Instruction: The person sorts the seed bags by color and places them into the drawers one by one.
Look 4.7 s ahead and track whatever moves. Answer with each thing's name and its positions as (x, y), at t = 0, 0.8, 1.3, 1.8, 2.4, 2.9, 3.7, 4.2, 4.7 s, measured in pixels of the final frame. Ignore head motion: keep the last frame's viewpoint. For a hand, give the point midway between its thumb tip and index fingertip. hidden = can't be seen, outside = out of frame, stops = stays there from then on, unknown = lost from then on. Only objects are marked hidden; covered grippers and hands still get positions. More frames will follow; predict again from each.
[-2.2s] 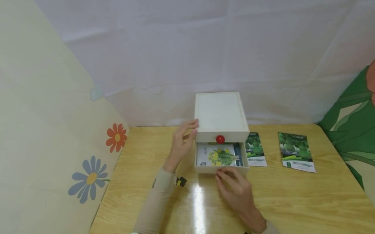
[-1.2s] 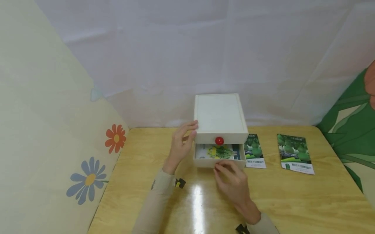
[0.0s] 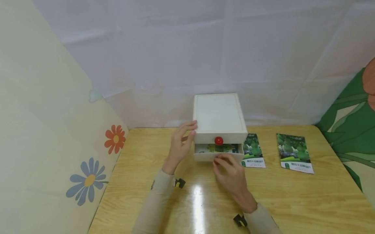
right hand: (216, 164) (217, 160) (216, 156) (216, 154) (216, 152) (217, 152) (220, 156) (219, 159) (217, 158)

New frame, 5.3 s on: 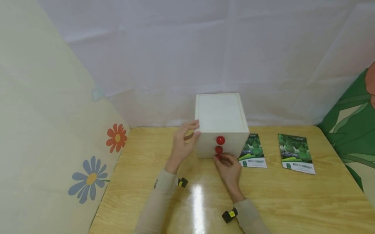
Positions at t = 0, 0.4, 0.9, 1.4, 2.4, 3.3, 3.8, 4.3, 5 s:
white drawer with red knob: (219, 155) (219, 156) (218, 156) (219, 157) (219, 159) (219, 161) (219, 161) (220, 163) (220, 165)
right hand: (219, 159) (219, 159) (219, 161) (220, 164) (220, 169) (221, 174) (220, 175) (221, 177) (221, 181)

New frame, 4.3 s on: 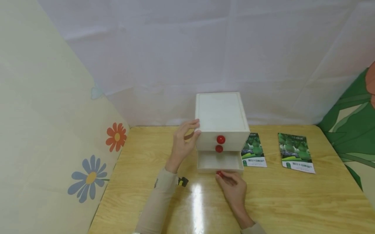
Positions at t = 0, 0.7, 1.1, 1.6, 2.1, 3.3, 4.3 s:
white drawer with red knob: (220, 162) (220, 164) (220, 165) (221, 168) (221, 170) (221, 174) (220, 174)
right hand: (221, 176) (221, 181) (221, 183) (222, 189) (222, 193) (222, 201) (236, 198)

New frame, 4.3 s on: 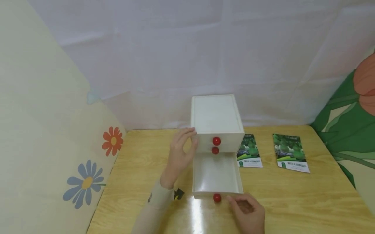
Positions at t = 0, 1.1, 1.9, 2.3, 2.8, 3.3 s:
left hand: (199, 137) (237, 165) (255, 169) (263, 168) (260, 166) (260, 162)
right hand: (233, 199) (267, 150) (264, 131) (258, 130) (252, 138) (257, 138)

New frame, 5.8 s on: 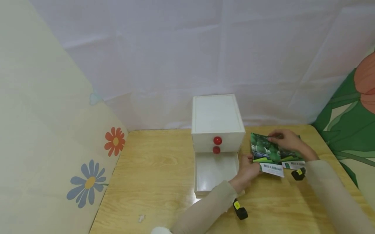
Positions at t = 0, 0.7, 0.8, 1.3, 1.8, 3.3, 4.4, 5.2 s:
green seed bag: (267, 154) (271, 159) (272, 159) (268, 162) (264, 162) (240, 167) (225, 168) (218, 166)
left hand: (261, 164) (262, 166) (262, 167) (259, 173) (249, 167) (219, 166) (205, 168) (198, 167)
right hand: (271, 138) (274, 138) (276, 138) (278, 140) (280, 146) (265, 164) (250, 169) (242, 168)

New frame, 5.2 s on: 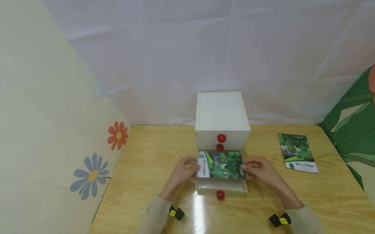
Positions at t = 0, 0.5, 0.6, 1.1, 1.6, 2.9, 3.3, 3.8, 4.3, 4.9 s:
green seed bag: (221, 164) (220, 161) (220, 160) (220, 158) (220, 157) (220, 162) stops
left hand: (201, 165) (199, 161) (199, 161) (199, 159) (200, 157) (211, 163) (229, 167) (256, 174) (274, 176) (289, 180)
right hand: (246, 167) (243, 163) (243, 163) (242, 161) (242, 159) (271, 149) (283, 143) (292, 137) (297, 134) (301, 140)

